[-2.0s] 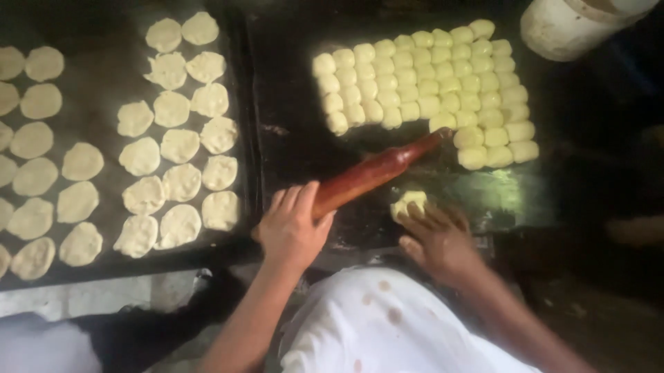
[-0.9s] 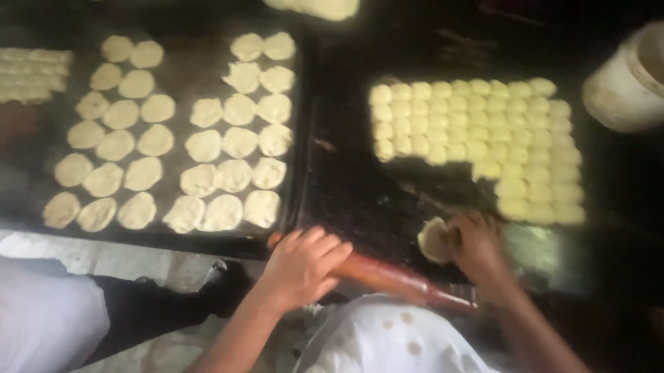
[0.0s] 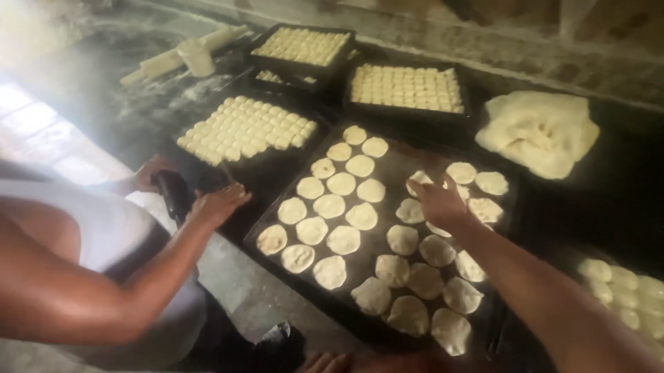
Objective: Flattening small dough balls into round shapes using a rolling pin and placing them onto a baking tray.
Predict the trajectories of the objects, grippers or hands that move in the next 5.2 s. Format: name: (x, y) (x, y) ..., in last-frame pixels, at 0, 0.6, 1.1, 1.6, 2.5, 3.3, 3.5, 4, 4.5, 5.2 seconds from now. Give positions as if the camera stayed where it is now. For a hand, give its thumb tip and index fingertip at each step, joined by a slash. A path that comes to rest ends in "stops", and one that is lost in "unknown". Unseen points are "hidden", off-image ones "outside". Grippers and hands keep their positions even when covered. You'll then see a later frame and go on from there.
wooden rolling pin: (399, 365) (371, 352) (439, 353) outside outside outside (428, 372) outside (404, 339) outside
small dough piece: (420, 183) (393, 184) stops
small dough piece: hidden hidden outside outside outside outside (496, 295) (398, 169) stops
small dough piece: outside outside outside outside outside outside outside outside (518, 348) outside
left hand: (252, 205)/(248, 182) outside/(323, 339) (405, 369)/(398, 332) outside/(495, 351) outside outside/(423, 349) outside/(387, 341) outside/(319, 360) (368, 352)/(366, 318) outside
right hand: (425, 192)/(418, 176) (456, 199)/(454, 185) outside outside outside outside (508, 298)/(512, 289) (415, 166)/(407, 157) (518, 342)/(519, 337) outside

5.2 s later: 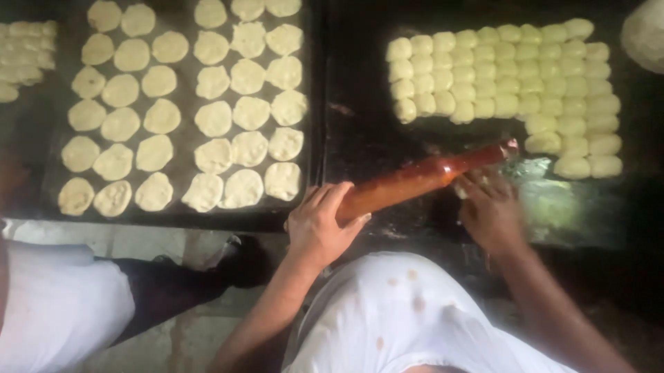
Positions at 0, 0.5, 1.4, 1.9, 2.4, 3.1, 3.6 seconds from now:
wooden rolling pin: (399, 186) (403, 198) (404, 239) (325, 251) (314, 280) (305, 273) (312, 254)
small dough piece: (467, 188) (452, 206) (458, 201) hidden hidden (309, 195) (404, 187)
left hand: (364, 217)/(351, 186) (384, 215)/(377, 184) (362, 250)/(374, 217) (272, 295)/(248, 267) (261, 329)/(230, 304) (250, 316)/(225, 293) (272, 292)/(246, 268)
right hand: (473, 202)/(471, 176) (480, 218)/(483, 206) (467, 200)/(470, 190) unknown

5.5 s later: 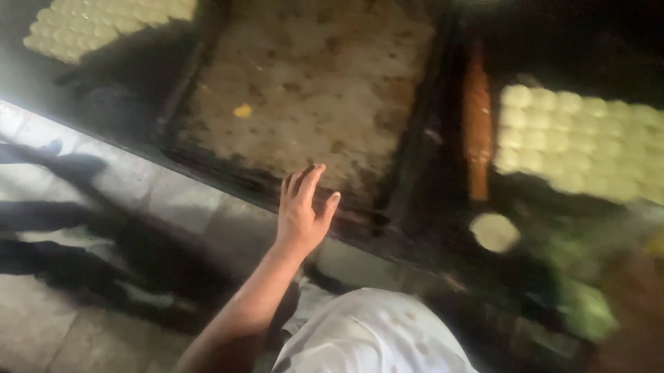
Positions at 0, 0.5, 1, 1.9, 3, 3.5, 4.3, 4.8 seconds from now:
yellow-handled metal scraper: hidden (383, 92) outside (364, 38) (289, 115) outside (266, 13) (280, 21)
left hand: (336, 193)/(322, 166) (239, 166)/(208, 138) (229, 168)/(206, 142) (224, 167)/(200, 143) (222, 162)/(193, 137) (225, 168)/(197, 140) (217, 172)/(177, 148) (219, 172)/(183, 148)
right hand: (627, 211)/(616, 190) (382, 102)/(396, 88) (400, 14)/(411, 6) (360, 55)/(377, 52) (282, 109)/(301, 104) outside (261, 50)/(277, 49) (285, 31)/(296, 29)

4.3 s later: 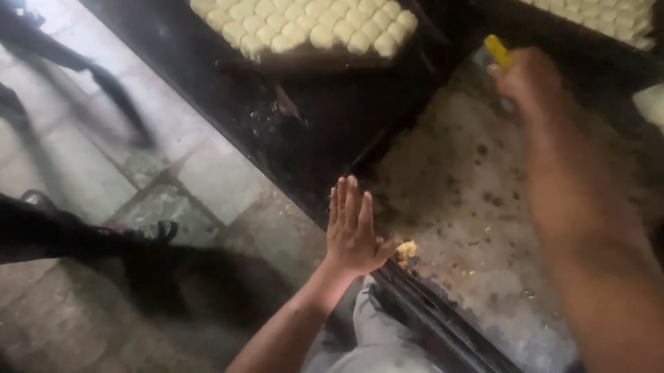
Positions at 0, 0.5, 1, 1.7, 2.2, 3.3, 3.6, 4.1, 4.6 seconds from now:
yellow-handled metal scraper: (499, 62) (501, 74) (429, 189) (630, 153) (589, 230) (564, 331) (606, 221) (528, 45) (393, 225)
left hand: (401, 239)/(367, 193) (402, 239)/(370, 192) (403, 233)/(371, 185) (416, 226)/(397, 185) (416, 228)/(400, 187) (423, 225)/(397, 187) (423, 232)/(400, 194) (416, 232)/(397, 194) (422, 253)/(376, 209)
right hand: (465, 97)/(478, 101) (502, 89)/(510, 90) (451, 186)/(452, 181) (628, 166)/(639, 178) (607, 229)/(613, 245) (579, 339)/(570, 330) (602, 224)/(624, 227) (528, 55)/(552, 50) (429, 213)/(416, 208)

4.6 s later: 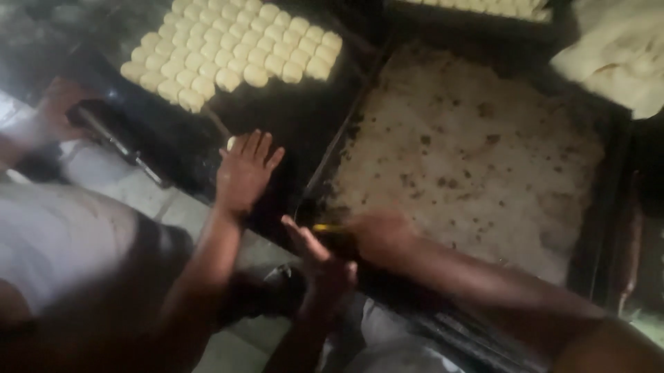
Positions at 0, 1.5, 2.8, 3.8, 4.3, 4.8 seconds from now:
yellow-handled metal scraper: (334, 234) (329, 169) (528, 214) (477, 260) (527, 226) (503, 262)
left hand: (354, 259)/(303, 225) (340, 260)/(291, 222) (358, 258)/(343, 231) (436, 274)/(429, 224) (441, 268)/(436, 217) (439, 263)/(430, 210)
right hand: (365, 216)/(354, 213) (330, 177)/(340, 167) (483, 279)/(480, 273) (478, 272)/(483, 265) (525, 231)/(512, 227) (489, 268)/(501, 260)

